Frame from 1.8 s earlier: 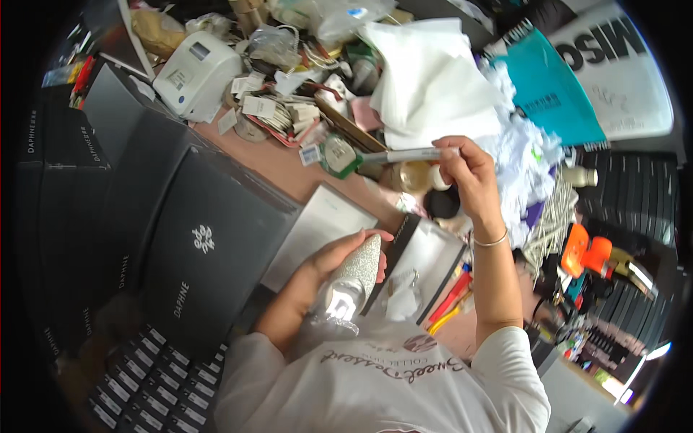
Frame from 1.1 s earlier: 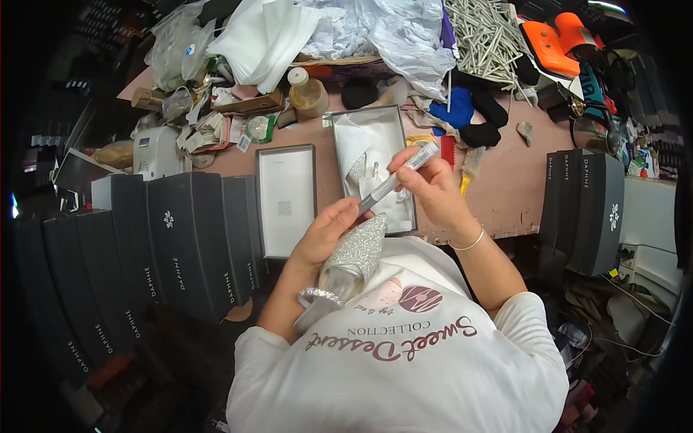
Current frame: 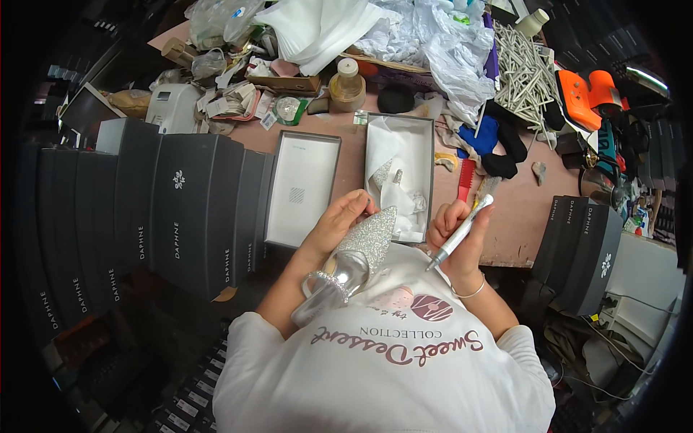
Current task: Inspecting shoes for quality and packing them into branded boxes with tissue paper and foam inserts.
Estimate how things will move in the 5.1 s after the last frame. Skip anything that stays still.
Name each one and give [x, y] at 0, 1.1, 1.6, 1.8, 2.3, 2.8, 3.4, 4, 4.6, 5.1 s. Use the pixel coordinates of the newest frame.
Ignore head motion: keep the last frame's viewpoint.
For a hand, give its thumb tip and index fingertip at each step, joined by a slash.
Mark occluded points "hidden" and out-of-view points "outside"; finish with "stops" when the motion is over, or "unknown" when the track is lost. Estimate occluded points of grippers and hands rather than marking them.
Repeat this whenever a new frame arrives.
silver marker pen: [460, 233] [424, 271] [424, 270] [425, 270] [426, 269] [432, 265] [428, 261] [437, 258] [458, 214] [427, 193]
left hand: [362, 193]/[371, 212] [361, 196]/[371, 216] [363, 196]/[372, 216] [363, 196]/[372, 216] [362, 197]/[372, 215] [365, 198]/[375, 215] [368, 200]/[376, 216] [362, 195]/[371, 213] [377, 207]/[379, 197] [384, 224]/[386, 207]
right hand: [496, 204]/[453, 226] [396, 268]/[402, 259] [397, 268]/[403, 258] [398, 268]/[404, 258] [399, 266]/[406, 257] [399, 259]/[410, 253] [398, 256]/[408, 252] [407, 252]/[419, 249] [447, 209]/[441, 205] [400, 198]/[406, 201]

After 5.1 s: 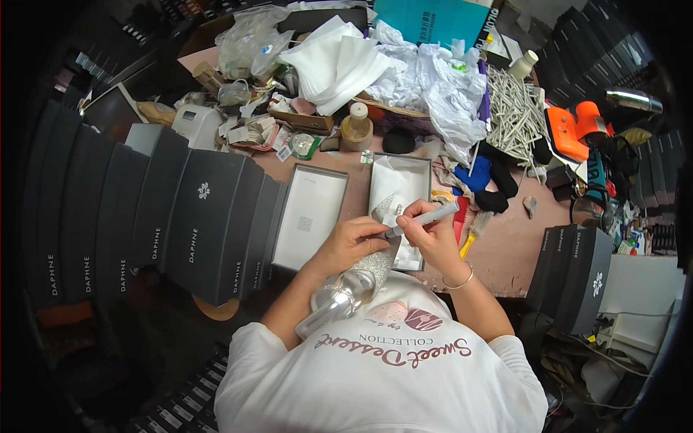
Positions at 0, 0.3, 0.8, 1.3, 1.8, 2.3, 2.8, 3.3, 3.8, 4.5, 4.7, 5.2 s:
silver marker pen: [423, 219] [401, 211] [301, 72] hidden hidden hidden hidden hidden hidden hidden hidden hidden
silver glitter high-heeled shoe: [351, 286] [343, 283] [321, 279] [335, 210] [347, 249] [310, 221] [331, 187] stops
silver glitter high-heeled shoe: [384, 209] [384, 209] [384, 209] [384, 209] [384, 209] [384, 209] [385, 218] [379, 213] [344, 212] [361, 222] [350, 218] [373, 213]
crumpled white tissue paper: [403, 236] [403, 236] [403, 236] [403, 236] [403, 236] [403, 236] [400, 236] [445, 235] [411, 171] [400, 185] stops
left hand: [385, 245]/[387, 231] [375, 235]/[375, 221] [328, 265]/[328, 244] [344, 212]/[322, 180] [320, 245]/[342, 234] [309, 213]/[349, 221] [370, 234]/[362, 216] [382, 230]/[377, 195] [338, 230]/[340, 220] [357, 238]/[361, 225] [348, 234]/[353, 226] [366, 232]/[369, 215]
right hand: [400, 221]/[405, 224] [377, 209]/[385, 216] [294, 75]/[306, 67] [375, 225]/[368, 198] [365, 269]/[358, 263] [386, 253]/[401, 225] [386, 250]/[396, 238] [444, 241]/[451, 227] [404, 196]/[424, 166] [398, 235]/[399, 236] [402, 249]/[413, 240] [451, 195]/[453, 194]

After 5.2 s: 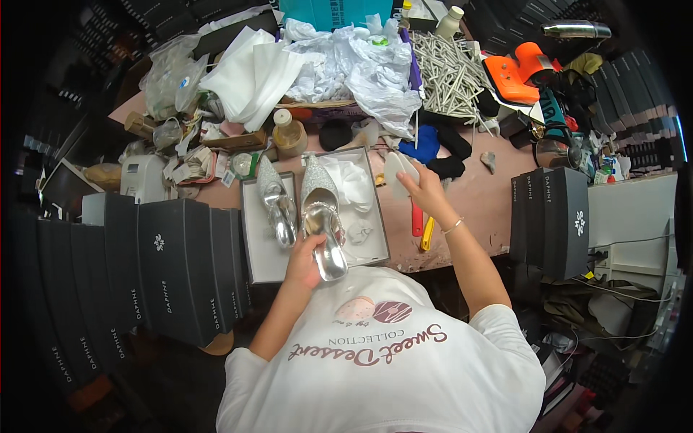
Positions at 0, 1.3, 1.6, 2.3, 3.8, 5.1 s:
silver glitter high-heeled shoe: [323, 216] [316, 234] [321, 231] [339, 225] [317, 222] [326, 222]
white foam toe insert: [401, 173] [421, 170] stops
white foam toe insert: [395, 169] [381, 141] stops
small wad of stuffing paper: [360, 233] [358, 229] [349, 223] [361, 246] hidden hidden
left hand: [322, 237]/[321, 219] [324, 265]/[313, 230] [324, 260]/[317, 228] [350, 259]/[332, 222] [330, 261]/[311, 223] [339, 262]/[319, 220]
right hand: [399, 176]/[402, 174] [374, 245]/[371, 242] [366, 242]/[366, 236] [368, 240]/[354, 237] [357, 226]/[346, 212] [339, 217]/[342, 176]

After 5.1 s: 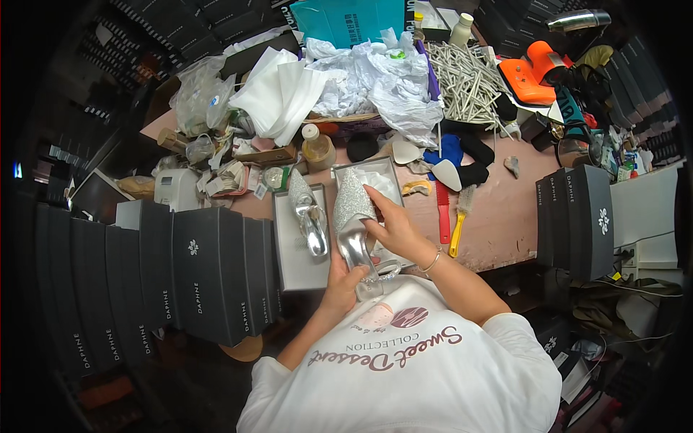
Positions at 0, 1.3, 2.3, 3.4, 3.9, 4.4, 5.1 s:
silver glitter high-heeled shoe: [354, 229] [353, 232] [367, 241] [355, 234] [364, 229] [326, 267] [300, 267]
white foam toe insert: [447, 174] [366, 233] [360, 238] [343, 233] hidden hidden hidden
left hand: [367, 267]/[348, 228] [356, 232]/[328, 200] [373, 273]/[342, 242] [366, 270]/[353, 238] [375, 270]/[351, 237] [306, 244]/[307, 225] [293, 268]/[294, 239]
right hand: [366, 224]/[368, 185] [399, 238]/[396, 234] [380, 248]/[378, 244] [365, 244]/[364, 234] [356, 234]/[370, 179] [322, 228]/[313, 202] [306, 168]/[308, 167]

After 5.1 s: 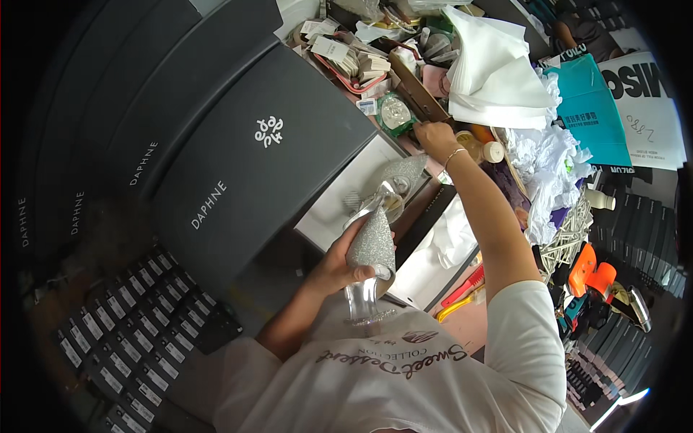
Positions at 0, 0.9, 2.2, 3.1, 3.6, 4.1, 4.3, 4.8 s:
silver glitter high-heeled shoe: [368, 263] [390, 329] [384, 339] [391, 336] [425, 296] [449, 298] [449, 306] [448, 316]
tan cleaning block with dark edge: [417, 131] [420, 346] [443, 338] [429, 345] [473, 327] [494, 311] [506, 308] [501, 315]
left hand: [374, 273]/[374, 213] [403, 345]/[431, 310] [396, 358]/[422, 318] [401, 359]/[426, 318] [439, 315]/[454, 247] [465, 307]/[472, 241] [459, 313]/[474, 256] [454, 322]/[478, 272]
right hand: [421, 135]/[422, 134] [432, 342]/[427, 328] [428, 348]/[442, 341] [426, 353]/[440, 347] [465, 329]/[474, 325] [483, 313]/[489, 307] [493, 313]/[503, 305] [483, 326]/[492, 317]

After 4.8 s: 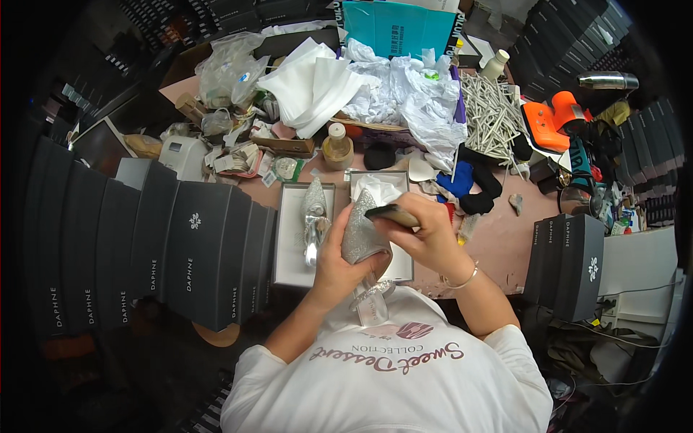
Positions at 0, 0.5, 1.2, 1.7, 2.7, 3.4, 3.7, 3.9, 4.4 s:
silver glitter high-heeled shoe: [314, 221] [314, 221] [314, 221] [314, 221] [314, 221] [314, 221] [318, 215] [315, 219] [355, 232]
silver glitter high-heeled shoe: [366, 253] [365, 254] [368, 256] [366, 250] [349, 242] [341, 224] [380, 222] [380, 225] [393, 232]
tan cleaning block with dark edge: [392, 215] [384, 248] [384, 205] [402, 212] [378, 191] hidden hidden hidden hidden
left hand: [382, 256]/[351, 206] [379, 258]/[350, 208] [383, 257]/[354, 206] [383, 253]/[351, 204] [343, 244]/[331, 227] [336, 228]/[320, 214] [335, 243]/[306, 218] [321, 243]/[300, 226] [353, 257]/[351, 243]
right hand: [383, 235]/[387, 223] [379, 257]/[377, 241] [379, 233]/[379, 217] [391, 224]/[393, 212] [373, 194]/[376, 192] [362, 264]/[356, 232] [383, 253]/[386, 230] [381, 254]/[387, 232] [395, 258]/[401, 239]

